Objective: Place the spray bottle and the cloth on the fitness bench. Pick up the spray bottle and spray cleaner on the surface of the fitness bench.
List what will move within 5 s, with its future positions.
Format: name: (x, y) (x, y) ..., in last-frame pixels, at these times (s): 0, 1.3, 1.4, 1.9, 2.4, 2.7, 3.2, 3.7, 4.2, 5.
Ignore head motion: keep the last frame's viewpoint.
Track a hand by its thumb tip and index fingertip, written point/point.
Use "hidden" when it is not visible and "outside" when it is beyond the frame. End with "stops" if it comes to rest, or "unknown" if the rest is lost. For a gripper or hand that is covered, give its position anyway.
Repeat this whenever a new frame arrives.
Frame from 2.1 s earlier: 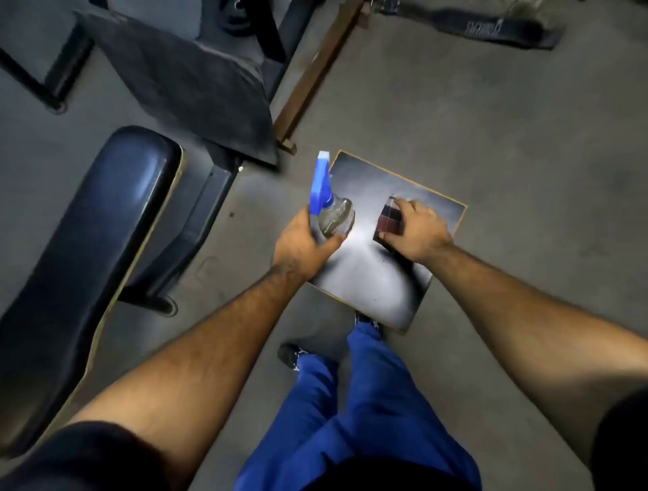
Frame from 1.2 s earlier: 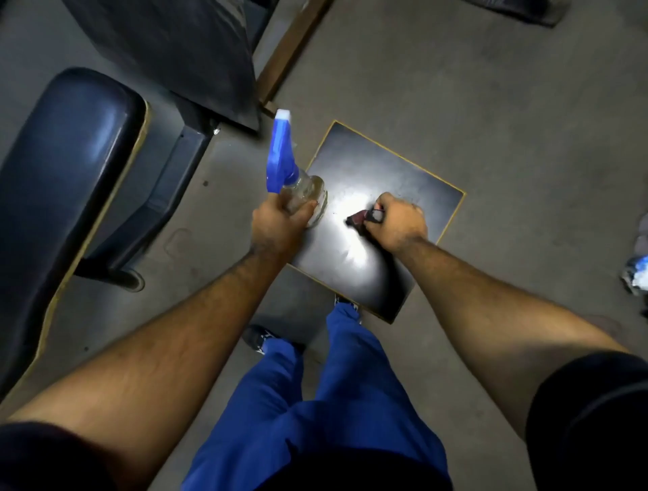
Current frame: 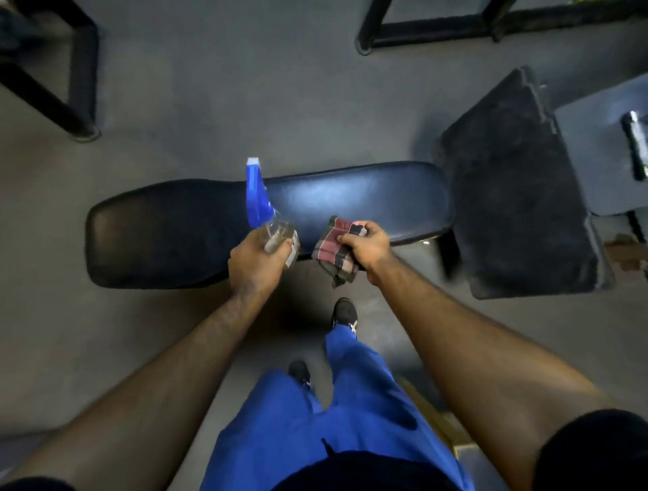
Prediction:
clear spray bottle with blue trigger head: (271, 223) (261, 189) (259, 186) (224, 178) (149, 218) (144, 223) (151, 232) (187, 226) (228, 224) (294, 240)
folded plaid cloth: (338, 249) (318, 206) stops
left hand: (291, 240)/(279, 242) (261, 211)/(240, 202) (252, 216)/(232, 203) (202, 213)/(189, 203) (124, 227)/(99, 233) (128, 230)/(104, 233) (125, 230)/(100, 231) (189, 229)/(161, 220) (216, 219)/(199, 212) (267, 226)/(245, 213)
right hand: (338, 239)/(349, 228) (269, 201)/(277, 174) (256, 199)/(269, 163) (210, 172)/(209, 166) (95, 206)/(112, 204) (89, 211)/(105, 208) (96, 219)/(109, 215) (145, 205)/(156, 207) (189, 196)/(202, 200) (262, 204)/(274, 211)

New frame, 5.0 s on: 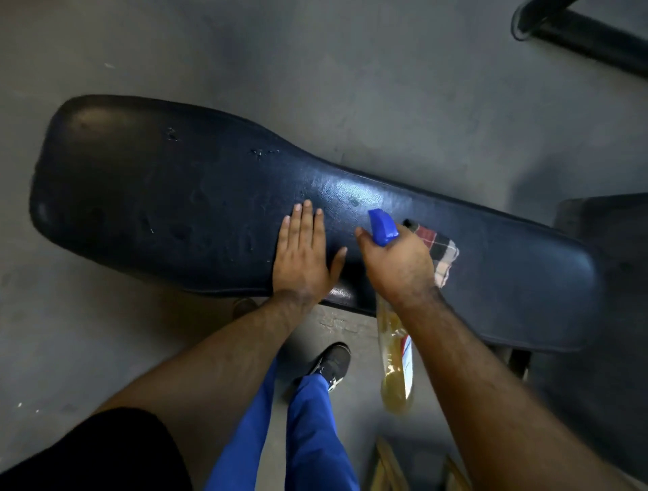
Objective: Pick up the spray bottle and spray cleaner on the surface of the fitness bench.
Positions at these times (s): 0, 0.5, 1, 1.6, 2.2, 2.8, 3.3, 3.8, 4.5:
clear spray bottle with blue trigger head: (392, 316) (390, 355) (335, 397) (272, 367) (221, 290) (119, 245) (144, 320) (156, 354) (533, 362)
left hand: (340, 249)/(312, 214) (332, 244)/(314, 212) (279, 245)/(278, 215) (209, 225)/(182, 195) (146, 191)/(112, 164) (84, 202)/(57, 176) (92, 215)/(76, 190) (110, 224)/(88, 194) (475, 360)/(493, 342)
right hand: (359, 226)/(373, 244) (361, 278)/(377, 285) (313, 312)/(324, 324) (236, 283)/(257, 299) (178, 203)/(198, 221) (39, 165)/(64, 180) (92, 242)/(108, 258) (110, 265)/(130, 279) (545, 311)/(546, 306)

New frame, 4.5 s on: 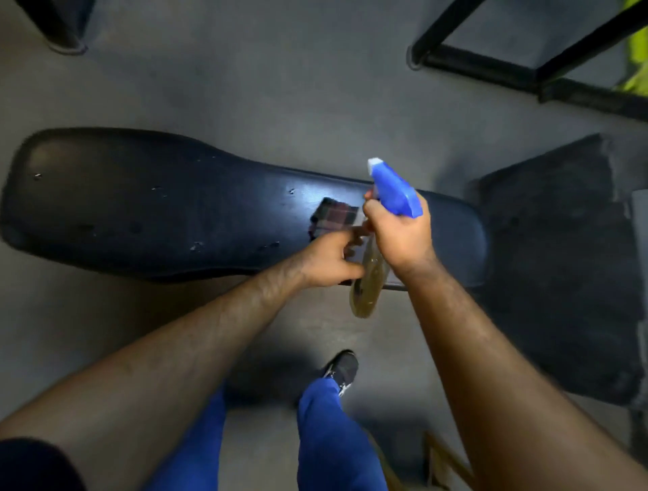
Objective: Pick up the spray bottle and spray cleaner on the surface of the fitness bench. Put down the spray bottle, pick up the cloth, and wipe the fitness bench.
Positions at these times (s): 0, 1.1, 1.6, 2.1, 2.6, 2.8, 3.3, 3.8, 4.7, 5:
clear spray bottle with blue trigger head: (377, 248) (414, 197) (399, 197) (425, 213) stops
folded plaid cloth: (335, 219) (335, 219) (335, 219) (337, 220) (328, 216) (323, 194) (283, 200) (308, 188) (310, 222) (299, 231)
left hand: (362, 274)/(368, 255) (430, 228)/(432, 204) (423, 234)/(406, 197) (339, 232)/(335, 220) (272, 209)/(265, 190) (254, 203)/(248, 183) (234, 201)/(231, 181) (232, 201)/(230, 181) (230, 198)/(232, 183) (222, 200)/(231, 187)
right hand: (367, 207)/(368, 205) (426, 191)/(443, 166) (432, 225)/(458, 209) (353, 235)/(354, 226) (299, 223)/(308, 200) (297, 194)/(310, 172) (263, 212)/(265, 188) (274, 180)/(290, 162) (282, 229)/(296, 208) (269, 236)/(283, 215)

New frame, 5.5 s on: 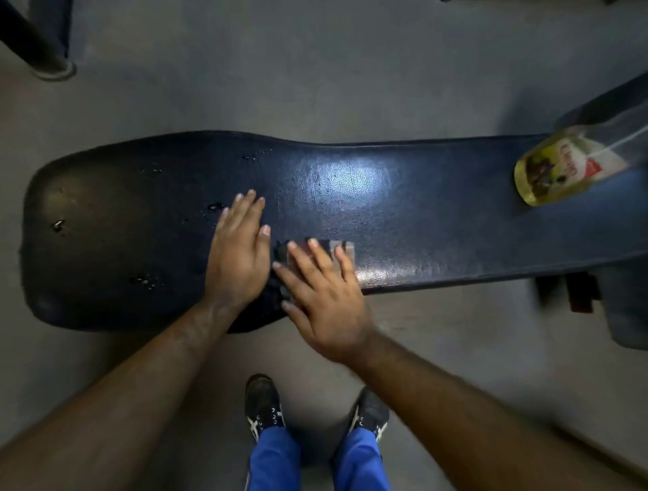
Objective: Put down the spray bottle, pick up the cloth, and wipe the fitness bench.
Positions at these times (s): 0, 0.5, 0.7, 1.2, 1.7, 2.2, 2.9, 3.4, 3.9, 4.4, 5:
folded plaid cloth: (314, 265) (326, 212) (275, 233) (281, 145) (281, 196) (287, 230) (210, 292) (247, 195) (190, 169) (168, 174) (172, 223)
left hand: (263, 227)/(259, 199) (227, 222)/(213, 190) (223, 221)/(209, 190) (223, 222)/(207, 191) (222, 223)/(207, 193) (213, 226)/(208, 194) (129, 234)/(125, 202) (138, 226)/(124, 195) (135, 226)/(119, 195) (130, 226)/(115, 197) (113, 229)/(113, 200)
right hand: (284, 298)/(281, 259) (294, 226)/(303, 193) (255, 259)/(246, 230) (255, 147)/(266, 127) (273, 219)/(261, 190) (259, 250)/(266, 214) (181, 313)/(191, 270) (218, 208)/(238, 176) (170, 187)/(176, 154) (150, 202)/(153, 168) (154, 252)/(156, 215)

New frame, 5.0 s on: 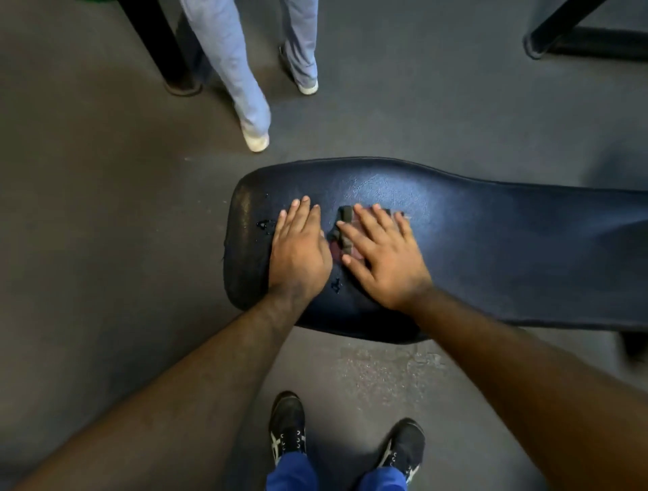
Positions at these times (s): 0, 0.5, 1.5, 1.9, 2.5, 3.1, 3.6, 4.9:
folded plaid cloth: (364, 233) (376, 273) (297, 191) (284, 177) (298, 179) (251, 214) (274, 267) (369, 162)
left hand: (316, 232)/(310, 206) (271, 259)/(266, 227) (269, 242)/(252, 217) (268, 241)/(249, 219) (258, 243)/(244, 220) (205, 292)/(189, 271) (218, 296)/(207, 276) (316, 231)/(291, 207)
right hand: (346, 257)/(343, 224) (347, 283)/(367, 253) (280, 209)/(281, 180) (272, 192)/(269, 166) (282, 193)/(283, 163) (232, 247)/(232, 217) (265, 293)/(254, 261) (352, 172)/(361, 150)

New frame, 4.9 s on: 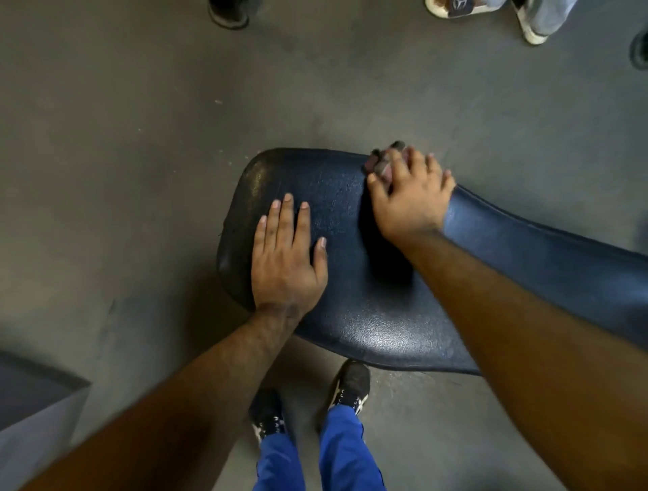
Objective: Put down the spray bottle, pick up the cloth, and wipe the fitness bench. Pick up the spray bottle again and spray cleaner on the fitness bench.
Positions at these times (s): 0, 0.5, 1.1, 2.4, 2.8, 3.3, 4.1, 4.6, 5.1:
folded plaid cloth: (397, 170) (398, 212) (383, 304) (447, 193) (463, 254) (560, 275) (579, 313) (579, 259) (583, 279)
left hand: (318, 237)/(298, 204) (317, 239)/(297, 206) (324, 276)/(331, 247) (395, 253)/(388, 218) (430, 258)/(427, 225) (474, 290)/(470, 260) (537, 290)/(529, 255) stops
right hand: (375, 178)/(392, 153) (380, 227)/(391, 192) (364, 321)/(374, 283) (423, 202)/(437, 174) (443, 280)/(450, 239) (531, 282)/(557, 257) (566, 333)/(578, 290) (560, 273)/(574, 242) (565, 296)/(580, 259)

